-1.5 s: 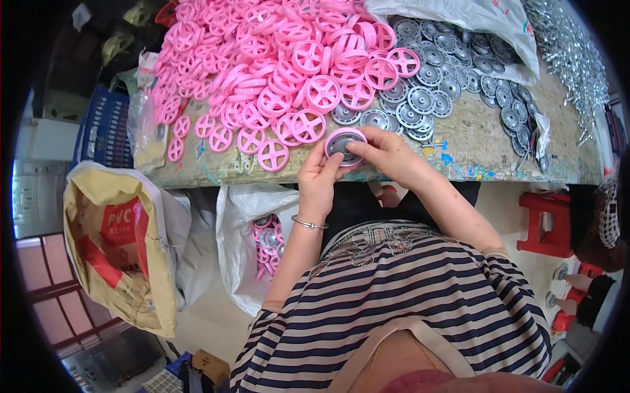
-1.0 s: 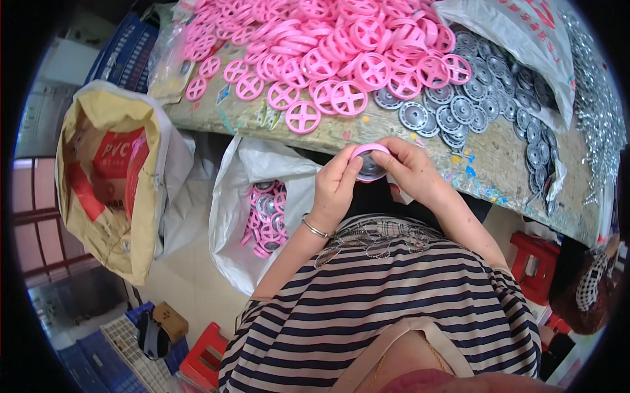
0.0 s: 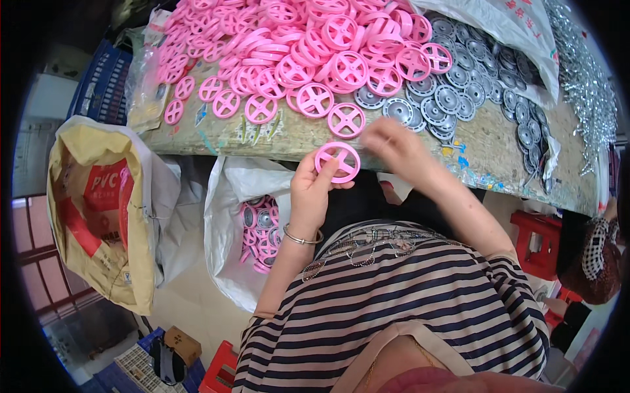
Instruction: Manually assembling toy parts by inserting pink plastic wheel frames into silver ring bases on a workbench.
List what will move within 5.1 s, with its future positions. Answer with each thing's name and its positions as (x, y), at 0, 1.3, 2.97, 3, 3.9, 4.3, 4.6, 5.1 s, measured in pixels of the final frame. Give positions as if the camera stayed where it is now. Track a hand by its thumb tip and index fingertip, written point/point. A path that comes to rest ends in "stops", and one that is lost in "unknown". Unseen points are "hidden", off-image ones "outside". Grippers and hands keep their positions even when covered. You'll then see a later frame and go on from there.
pink wheel frame: (337, 162) (271, 210) hidden hidden hidden hidden hidden hidden
silver disc: (398, 111) (273, 210) hidden hidden hidden hidden hidden hidden
pink wheel frame: (345, 120) (353, 120) (387, 154) (386, 154) hidden hidden hidden hidden
pink wheel frame: (412, 63) (412, 63) (412, 63) (412, 63) (360, 157) (340, 158) (343, 144) (367, 155)
silver disc: (369, 96) (369, 96) (369, 96) (369, 96) (369, 96) (369, 96) (366, 111) (370, 157)
left hand: (332, 161)/(334, 148) (259, 207)/(260, 195) (369, 159)/(372, 138) (368, 160)/(370, 140) (351, 163)/(340, 136) (330, 155)/(334, 140) (339, 147)/(337, 128) (364, 158)/(361, 132)
right hand: (367, 142)/(368, 134) (351, 144)/(355, 132) (381, 155)/(382, 149) (380, 155)/(381, 149) (366, 169)/(366, 129) (365, 104)/(370, 85) (374, 106)/(372, 98) (372, 152)/(371, 146)

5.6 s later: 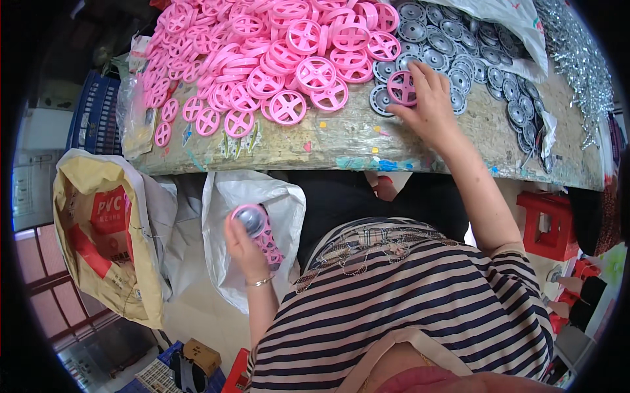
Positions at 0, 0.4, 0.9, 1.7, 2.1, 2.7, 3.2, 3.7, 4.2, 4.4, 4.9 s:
pink wheel frame: (404, 87) (355, 130) (336, 152) (349, 151) (300, 188) hidden hidden hidden hidden hidden hidden
silver disc: (385, 99) (385, 99) (384, 100) (349, 152) (301, 189) hidden hidden hidden hidden hidden hidden
pink wheel frame: (316, 75) (316, 75) (316, 75) (316, 75) (316, 75) (318, 134) (346, 147) (340, 142) (335, 162) (327, 173) hidden
silver disc: hidden hidden hidden hidden hidden hidden (404, 75) (346, 144) (337, 164) (330, 175) (267, 237)
left hand: (236, 221)/(236, 209) (295, 195)/(274, 165) (325, 147)/(331, 135) (347, 159)/(342, 133) (283, 191)/(284, 175) (294, 180)/(284, 155) (343, 156)/(345, 144) (346, 157)/(331, 127) (324, 166)/(325, 150) (310, 170)/(315, 157) (238, 231)/(230, 224)
right hand: (393, 101)/(404, 70) (358, 149)/(360, 104) (378, 111)/(379, 85) (357, 143)/(357, 132) (329, 132)/(333, 107) (323, 156)/(319, 104) (404, 84)/(407, 63) (358, 140)/(348, 116) (344, 161)/(342, 153) (329, 175)/(326, 159) (331, 113)/(334, 74)

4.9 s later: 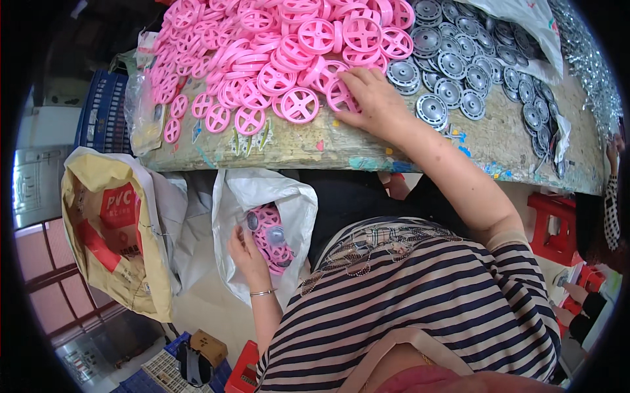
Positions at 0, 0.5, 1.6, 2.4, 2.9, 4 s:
pink wheel frame: (345, 94) (346, 153) (360, 154) (272, 215) hidden hidden
silver disc: (402, 73) (402, 73) (361, 158) (267, 218) hidden hidden
pink wheel frame: (299, 104) (299, 104) (299, 104) (299, 104) (308, 109) (357, 151)
silver disc: hidden (399, 91) (399, 91) (399, 91) (399, 91) (360, 152)
left hand: (247, 230)/(240, 223) (337, 150)/(333, 134) (350, 163)/(347, 139) (261, 215)/(264, 203) (270, 203)/(266, 186) (348, 158)/(348, 135)
right hand: (342, 113)/(343, 73) (374, 128)/(367, 111) (358, 155)/(358, 147) (315, 152)/(313, 136) (308, 130)/(302, 88) (361, 151)/(359, 135)

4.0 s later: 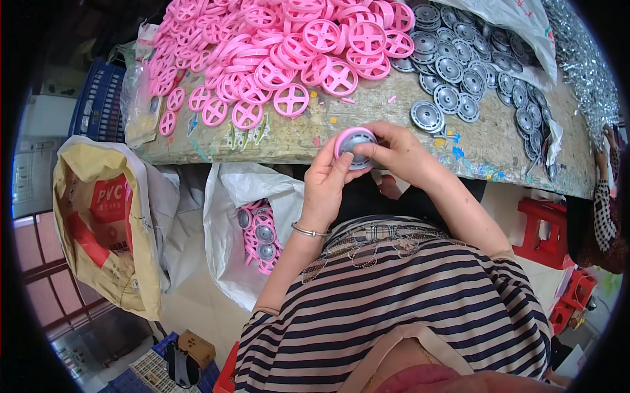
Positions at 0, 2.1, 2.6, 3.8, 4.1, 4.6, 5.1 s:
silver disc: hidden (417, 49) (361, 148) hidden hidden hidden hidden
pink wheel frame: (339, 79) (339, 79) (339, 79) (350, 147) (355, 143) (361, 138) (356, 150)
silver disc: hidden hidden hidden hidden (419, 108) (361, 139) (355, 153)
left hand: (346, 154)/(347, 132) (344, 144)/(349, 130) (351, 151)/(351, 127) (338, 145)/(343, 129) (343, 142)/(350, 130) (353, 143)/(352, 121) (345, 152)/(347, 131)
right hand: (360, 148)/(358, 132) (414, 59)/(412, 43) (364, 148)/(361, 135) (402, 140)/(402, 122) (420, 120)/(429, 91) (371, 133)/(366, 109) (359, 150)/(360, 139)

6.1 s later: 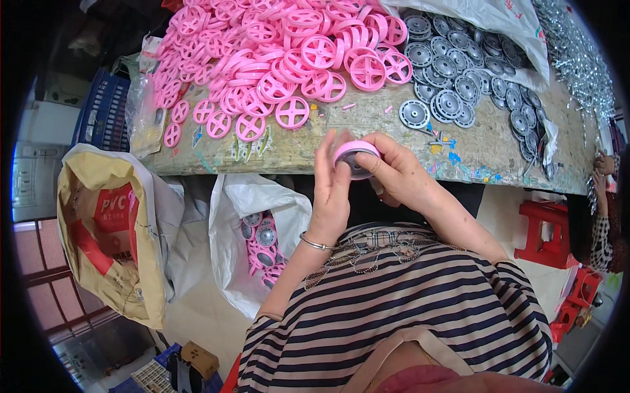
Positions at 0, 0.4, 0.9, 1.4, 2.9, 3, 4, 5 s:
pink wheel frame: (356, 159) (348, 174) hidden hidden hidden hidden hidden hidden
silver disc: (356, 163) (349, 178) (266, 233) hidden hidden hidden hidden hidden
pink wheel frame: (368, 73) (368, 73) (369, 68) (358, 155) (361, 148) (362, 150) (360, 162) hidden
silver disc: (414, 114) (414, 114) (414, 114) (414, 114) (362, 152) (363, 153) (357, 167) hidden
left hand: (341, 158)/(343, 134) (354, 170)/(350, 150) (251, 221)/(240, 212) (347, 161)/(345, 146) (349, 160)/(346, 139) (348, 158)/(346, 139) (365, 158)/(363, 136) (283, 191)/(266, 171)
right hand: (359, 157)/(352, 153) (347, 172)/(339, 163) (375, 64)/(388, 56) (376, 151)/(380, 135) (367, 150)/(358, 132) (367, 151)/(359, 134) (359, 156)/(351, 157) (367, 82)/(380, 44)

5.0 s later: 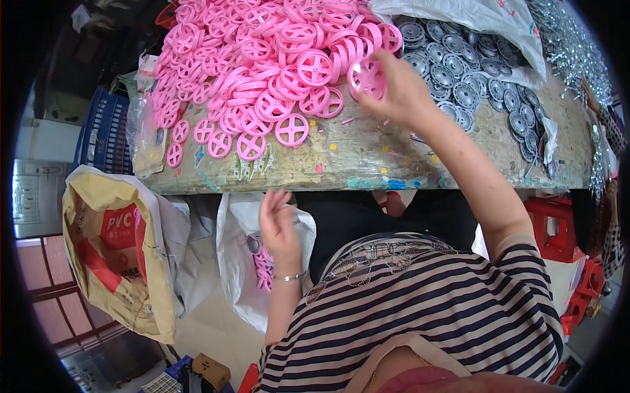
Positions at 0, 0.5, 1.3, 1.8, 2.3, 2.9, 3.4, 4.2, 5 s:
pink wheel frame: (367, 80) (348, 149) (347, 145) (353, 152) (351, 162) (258, 236) hidden hidden hidden
silver disc: hidden (403, 87) (365, 119) (353, 155) (350, 166) (262, 237) hidden hidden hidden
pink wheel frame: hidden (361, 99) (361, 99) (361, 99) (361, 99) (359, 100) (334, 163) (348, 156) (362, 161)
silver disc: hidden hidden hidden (396, 85) (396, 85) (396, 85) (396, 85) (382, 89) (370, 158)
left hand: (286, 209)/(269, 191) (338, 147)/(344, 137) (342, 154)/(340, 135) (347, 158)/(347, 138) (366, 162)/(348, 132) (255, 233)/(253, 221) (313, 182)/(307, 156) (324, 150)/(348, 145) (346, 155)/(353, 144)
right hand: (362, 96)/(373, 56) (400, 82)/(408, 55) (373, 120)/(365, 99) (357, 157)/(352, 143) (357, 162)/(350, 155) (362, 116)/(368, 102) (349, 172)/(357, 162) (394, 99)/(388, 89) (371, 157)/(372, 137)

